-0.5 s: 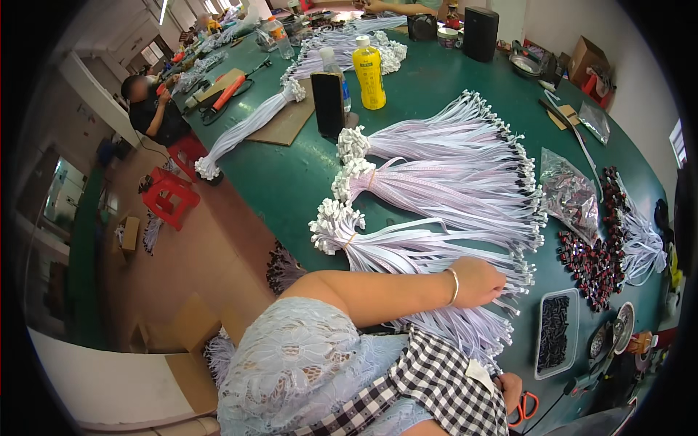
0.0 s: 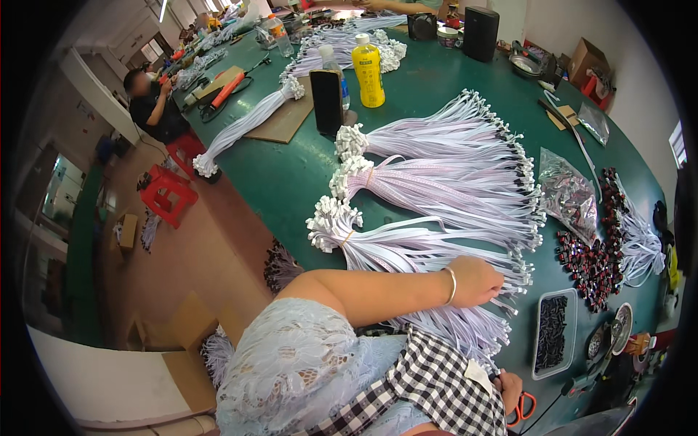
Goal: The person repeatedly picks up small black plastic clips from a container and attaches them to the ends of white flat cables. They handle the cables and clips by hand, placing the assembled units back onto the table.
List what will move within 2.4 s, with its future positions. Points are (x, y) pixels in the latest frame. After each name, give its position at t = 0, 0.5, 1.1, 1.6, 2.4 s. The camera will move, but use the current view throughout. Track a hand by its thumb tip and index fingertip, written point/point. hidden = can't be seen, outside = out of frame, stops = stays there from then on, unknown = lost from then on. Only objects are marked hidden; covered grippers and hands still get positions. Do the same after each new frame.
bundle of white flat cables: (420, 254) (418, 254) (423, 253) (424, 260) (428, 272)
left hand: (493, 294)/(489, 290) (492, 294)/(489, 289) (490, 301)/(489, 292) (476, 313)/(475, 303) (490, 311)/(492, 308)
right hand: (494, 379)/(501, 372) (503, 378)/(507, 375) (491, 394)/(494, 383) (498, 371)/(502, 369) (503, 371)/(510, 366)

